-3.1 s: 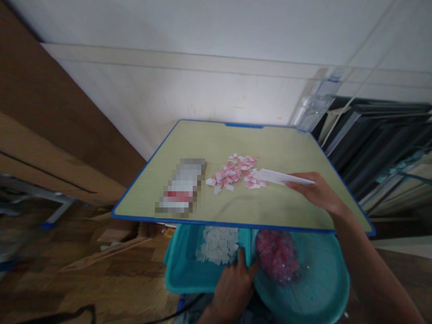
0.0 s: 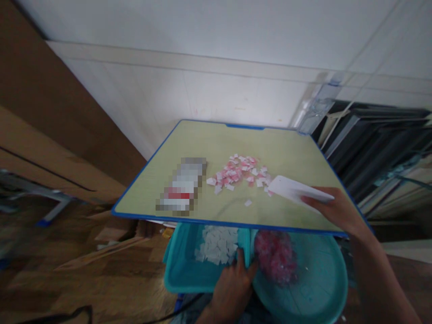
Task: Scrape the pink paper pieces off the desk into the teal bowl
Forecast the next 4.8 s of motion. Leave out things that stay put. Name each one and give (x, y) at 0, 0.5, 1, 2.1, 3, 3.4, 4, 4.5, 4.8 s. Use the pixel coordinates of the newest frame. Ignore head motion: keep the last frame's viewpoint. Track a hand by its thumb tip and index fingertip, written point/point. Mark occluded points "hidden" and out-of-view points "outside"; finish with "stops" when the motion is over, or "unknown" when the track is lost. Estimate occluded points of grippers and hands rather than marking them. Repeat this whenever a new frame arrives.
white flat scraper: (298, 191) (300, 198) (303, 190) (271, 202) (293, 206) (279, 204) (283, 202) (279, 201) (271, 199)
right hand: (302, 199)/(302, 205) (304, 206)/(307, 212) (304, 199)/(305, 205) (278, 207)/(263, 206) (295, 210)/(284, 210) (284, 207)/(273, 207) (286, 205)/(280, 209) (283, 205)/(273, 206) (275, 205)/(264, 204)

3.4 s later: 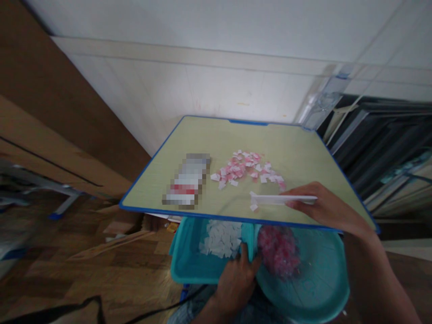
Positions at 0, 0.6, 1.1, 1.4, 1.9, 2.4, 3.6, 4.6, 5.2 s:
white flat scraper: (283, 199) (287, 198) (283, 197) (276, 194) (273, 196) (273, 193) (280, 194) (289, 199) (290, 204)
right hand: (289, 202)/(277, 202) (290, 200)/(284, 205) (288, 200)/(277, 201) (280, 200)/(268, 200) (277, 197)/(265, 197) (276, 198)/(269, 203) (281, 197)/(271, 198) (291, 202)/(286, 205) (292, 207)/(294, 217)

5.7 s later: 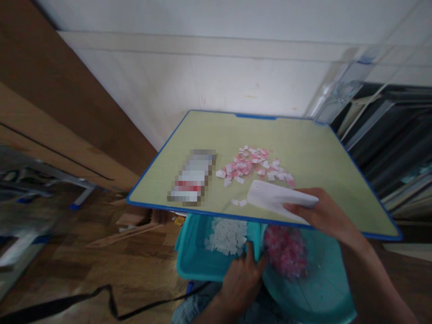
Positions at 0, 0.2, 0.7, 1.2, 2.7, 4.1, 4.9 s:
white flat scraper: (281, 199) (271, 198) (258, 196) (246, 197) (295, 210) (358, 232) (331, 191)
left hand: (254, 271)/(267, 253) (254, 272)/(267, 254) (255, 270)/(266, 254) (255, 269)/(266, 252) (251, 271)/(264, 254) (262, 277)/(262, 251) (261, 274)/(262, 252)
right hand: (285, 206)/(290, 215) (276, 205)/(279, 213) (262, 204)/(265, 210) (250, 203)/(253, 210) (313, 211)/(291, 209) (392, 243)/(353, 226) (337, 198)/(328, 197)

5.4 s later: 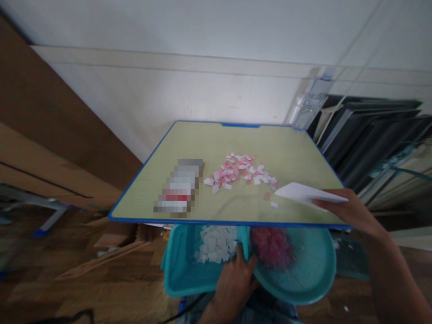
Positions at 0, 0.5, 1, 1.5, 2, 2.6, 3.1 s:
white flat scraper: (309, 194) (298, 193) (285, 191) (313, 209) (317, 204) (258, 190) (264, 183)

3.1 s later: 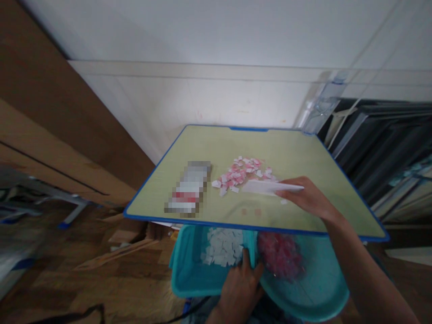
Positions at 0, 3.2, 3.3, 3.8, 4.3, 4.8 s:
white flat scraper: (271, 187) (296, 200) (296, 199) (295, 194) (319, 206) (322, 199)
left hand: (260, 288)/(263, 264) (254, 276)/(261, 268) (254, 276)/(262, 268) (250, 276)/(260, 265) (252, 284)/(260, 264) (253, 290)/(261, 264)
right hand: (276, 193)/(275, 198) (311, 224)/(305, 200) (302, 215)/(301, 190) (303, 207)/(293, 195) (335, 210)/(318, 194) (331, 204)/(333, 200)

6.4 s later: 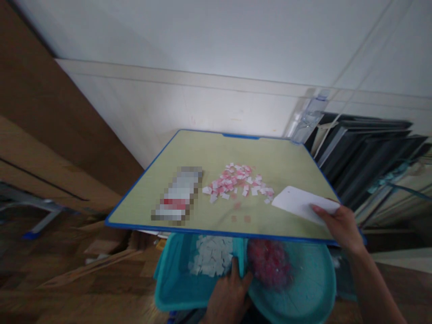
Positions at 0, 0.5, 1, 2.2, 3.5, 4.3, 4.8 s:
white flat scraper: (304, 205) (269, 195) (259, 192) (229, 208) (270, 220) (301, 224) (301, 197)
right hand: (313, 208)/(310, 206) (278, 198)/(276, 199) (265, 195)/(261, 196) (241, 206)/(232, 207) (275, 215)/(275, 219) (316, 221)/(307, 224) (313, 204)/(315, 205)

